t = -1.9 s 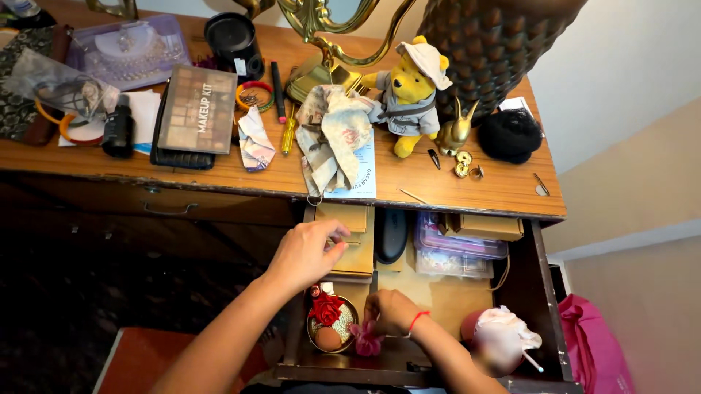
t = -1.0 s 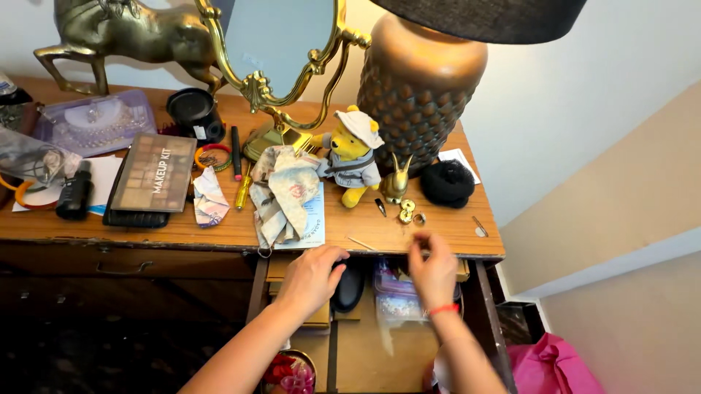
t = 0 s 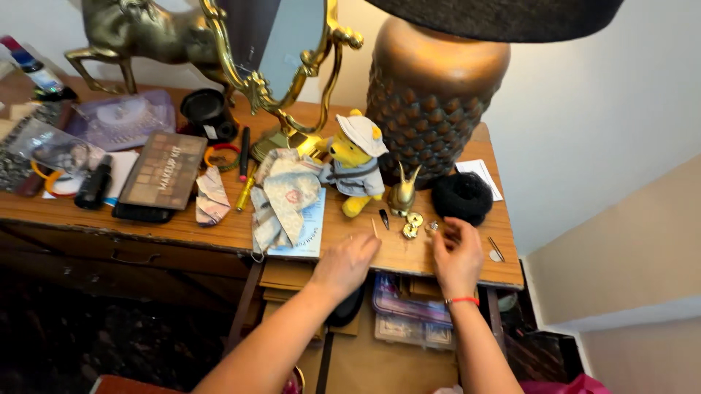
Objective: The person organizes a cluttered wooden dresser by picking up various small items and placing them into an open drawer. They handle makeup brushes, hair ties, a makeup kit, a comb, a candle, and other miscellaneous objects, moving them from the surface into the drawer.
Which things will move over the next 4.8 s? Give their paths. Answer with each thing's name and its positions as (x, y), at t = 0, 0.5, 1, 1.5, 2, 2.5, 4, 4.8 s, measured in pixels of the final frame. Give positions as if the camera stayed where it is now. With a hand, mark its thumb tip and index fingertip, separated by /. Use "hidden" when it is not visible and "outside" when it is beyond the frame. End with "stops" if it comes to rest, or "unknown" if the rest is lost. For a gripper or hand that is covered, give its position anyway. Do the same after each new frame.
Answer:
wooden toothpick: (373, 227) (367, 214) (396, 214) stops
small silver ring: (434, 227) (425, 213) stops
black hair clip: (384, 219) (411, 220) (436, 221) stops
makeup kit palette: (164, 171) (164, 171) (164, 171) (164, 171) (164, 171) (176, 169) (323, 282) (371, 313)
black wallet: (142, 212) (142, 212) (142, 212) (142, 212) (142, 212) (156, 212) (278, 353) (298, 312)
left hand: (368, 252)/(375, 240) (359, 255)/(364, 228) (373, 247)/(382, 217) (377, 257)/(387, 215) (158, 202)/(121, 174) (151, 186)/(149, 172) (267, 313)/(277, 329) (282, 284)/(298, 291)
right hand: (434, 228)/(444, 218) (380, 226)/(379, 226) (432, 224)/(435, 219) (419, 219)/(424, 220) (240, 215)/(235, 218) (193, 193)/(209, 192) (329, 299)/(335, 289) (390, 343)/(393, 320)

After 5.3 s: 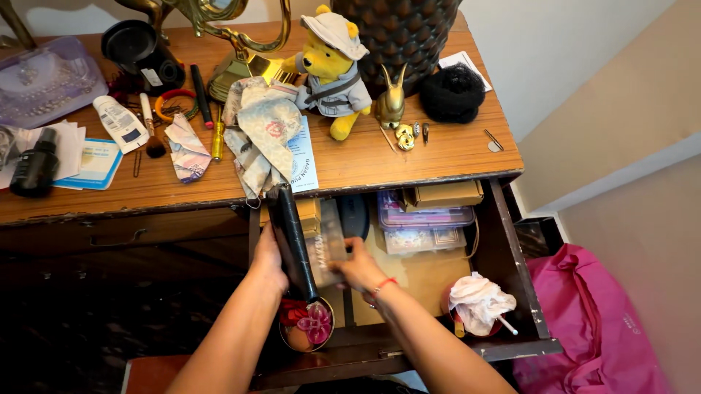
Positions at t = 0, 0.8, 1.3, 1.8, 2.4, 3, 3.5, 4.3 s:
makeup kit palette: (326, 243) (320, 243) hidden hidden (298, 243) stops
black wallet: (292, 243) (295, 242) (301, 252) (306, 271) (386, 255) (394, 320) (407, 267) (448, 245)
crumpled white tissue: (480, 301) (480, 301) (480, 301) (480, 301) (480, 301) (480, 301) (463, 288) (465, 291)
left hand: (271, 217)/(295, 224) (273, 213)/(293, 219) (271, 221)/(293, 222) (269, 236)/(295, 243) (362, 261)/(356, 245) (366, 337)/(366, 321) (382, 247)/(388, 246) (417, 243)/(421, 236)
right hand: (329, 262)/(341, 243) (321, 265)/(324, 228) (324, 248)/(324, 225) (323, 250)/(322, 214) (418, 242)/(419, 227) (425, 322)/(412, 302) (458, 288)/(456, 277) (462, 288)/(462, 266)

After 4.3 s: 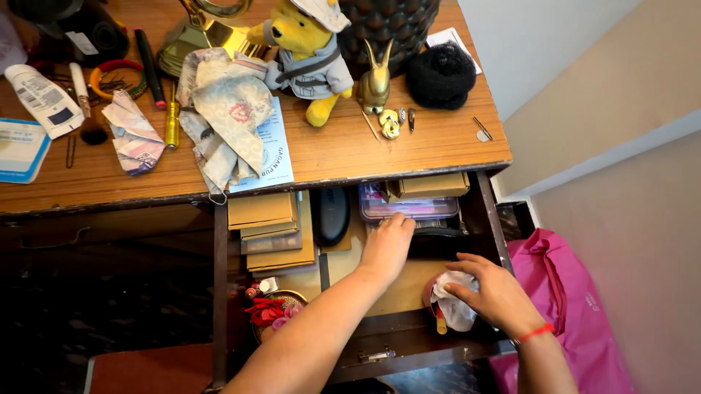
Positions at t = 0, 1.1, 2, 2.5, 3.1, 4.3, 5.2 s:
patterned beige cloth: (223, 115) (242, 105) (210, 118) (210, 118) (210, 118) (181, 234) (372, 317)
thin metal ring: (218, 197) hidden (273, 176) (281, 325) hidden hidden hidden
light blue printed card: (272, 153) (272, 153) (272, 153) (272, 153) (272, 153) (269, 161) (425, 280)
left hand: (402, 240)/(406, 232) (182, 215)/(171, 199) (190, 162)/(198, 156) (228, 252)/(232, 238) (202, 236)/(196, 214) (162, 201)/(176, 216) (384, 294)/(371, 289)
right hand: (449, 286)/(449, 263) (260, 106)/(268, 86) (280, 165)/(282, 156) (284, 333)/(279, 316) (280, 281)/(285, 271) (311, 194)/(290, 164) (469, 274)/(463, 265)

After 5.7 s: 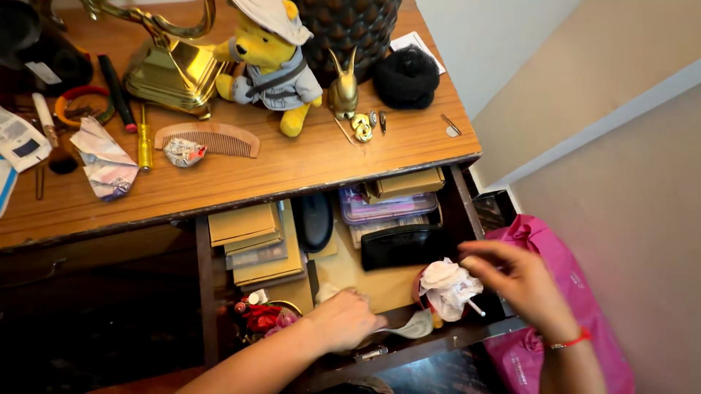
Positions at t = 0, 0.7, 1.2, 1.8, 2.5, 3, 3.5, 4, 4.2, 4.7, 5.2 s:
crumpled white tissue: (450, 287) (443, 288) (430, 272) (444, 284) (453, 306) (460, 267) stops
patterned beige cloth: (334, 301) (320, 317) (346, 304) (354, 298) (350, 278) (345, 257) (401, 133) (422, 130) stops
light blue printed card: (407, 326) (383, 324) (425, 328) (425, 320) (425, 327) hidden hidden hidden hidden hidden hidden
wooden comb: (210, 139) (210, 139) (210, 139) (210, 139) (210, 139) (210, 139) (210, 139) (210, 139) (191, 130) (244, 137) (304, 208)
small crumpled paper ball: (184, 152) (184, 152) (184, 152) (184, 152) (184, 152) (184, 152) (184, 152) (184, 152) (170, 157) (118, 207) (118, 207)
left hand: (371, 334)/(371, 326) (340, 318)/(356, 319) (383, 329)/(386, 330) (392, 326)/(396, 327) (401, 335)/(412, 324) (310, 207)/(328, 203) (231, 230)/(232, 222) (196, 228)/(195, 217) (176, 237)/(176, 227) (196, 230)/(187, 210) (199, 244)/(200, 225)
right hand: (470, 264)/(464, 249) (438, 264)/(439, 265) (431, 252)/(429, 251) (438, 260)/(427, 254) (419, 299)/(423, 286) (331, 271)/(344, 244) (390, 143)/(402, 131) (214, 158)/(208, 140) (198, 166)/(190, 154) (257, 160)/(268, 139) (329, 226)/(330, 211)

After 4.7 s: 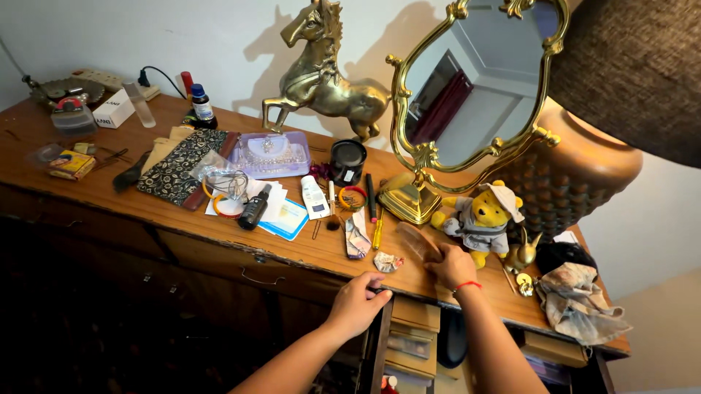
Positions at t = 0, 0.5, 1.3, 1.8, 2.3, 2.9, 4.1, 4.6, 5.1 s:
wooden comb: (419, 243) (457, 318) (417, 293) (424, 250) stops
small crumpled paper ball: (387, 262) (387, 262) (387, 262) (387, 262) (387, 262) (401, 243) (371, 234) (409, 277) (488, 366)
folded newspaper packet: (357, 235) (357, 235) (357, 235) (357, 235) (344, 236) (342, 244) (366, 262) (403, 290) (479, 377)
left hand: (387, 295)/(380, 278) (393, 307)/(393, 293) (371, 309)/(359, 287) (315, 273)/(316, 265) (345, 240)/(344, 239) (339, 244)/(342, 232) (361, 258)/(357, 239) (406, 281)/(406, 270) (445, 349)/(445, 323)
right hand: (425, 264)/(436, 252) (476, 342)/(475, 330) (451, 302)/(451, 290) (384, 269)/(394, 257) (348, 256)/(352, 245) (407, 249)/(422, 240) (381, 242)/(376, 244) (415, 286)/(421, 272) (493, 375)/(490, 366)

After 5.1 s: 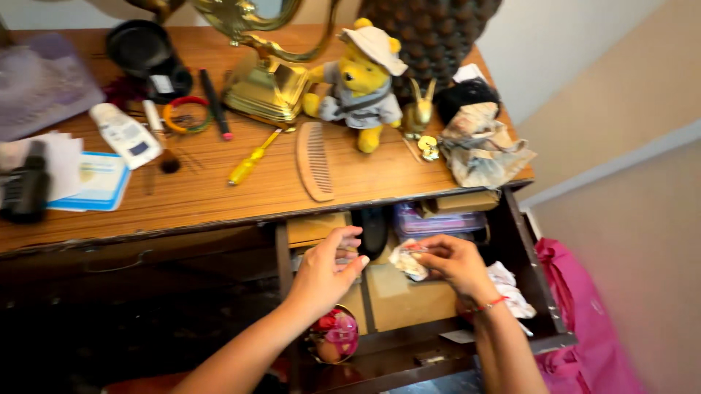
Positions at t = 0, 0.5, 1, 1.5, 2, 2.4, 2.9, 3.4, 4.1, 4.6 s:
crumpled white tissue: (508, 291) (500, 287) (532, 288) (609, 309) (549, 305) (504, 292) (486, 287) hidden hidden (415, 279)
small crumpled paper ball: (411, 256) (414, 264) (475, 263) (526, 298) hidden hidden hidden hidden hidden hidden
folded newspaper packet: (409, 264) (404, 276) (458, 274) (504, 307) hidden hidden hidden hidden hidden hidden
white lotion tube: (125, 135) (125, 135) (125, 135) (125, 135) (125, 135) (125, 135) (125, 135) (125, 135) (123, 125) (85, 207)
left hand: (363, 260)/(358, 232) (404, 271)/(405, 253) (462, 266)/(452, 253) (504, 288)/(509, 283) (498, 280)/(501, 262) (480, 286)/(479, 273) (481, 310)/(481, 281) (398, 252)/(387, 209) (60, 247)/(41, 225) (83, 185)/(100, 173)
right hand: (421, 256)/(418, 248) (488, 281)/(492, 254) (563, 266)/(551, 256) (674, 292)/(651, 275) (593, 279)/(572, 265) (518, 280)/(525, 272) (494, 293)/(491, 294) (403, 194)/(384, 190) (135, 152)/(144, 150) (118, 190)/(132, 184)

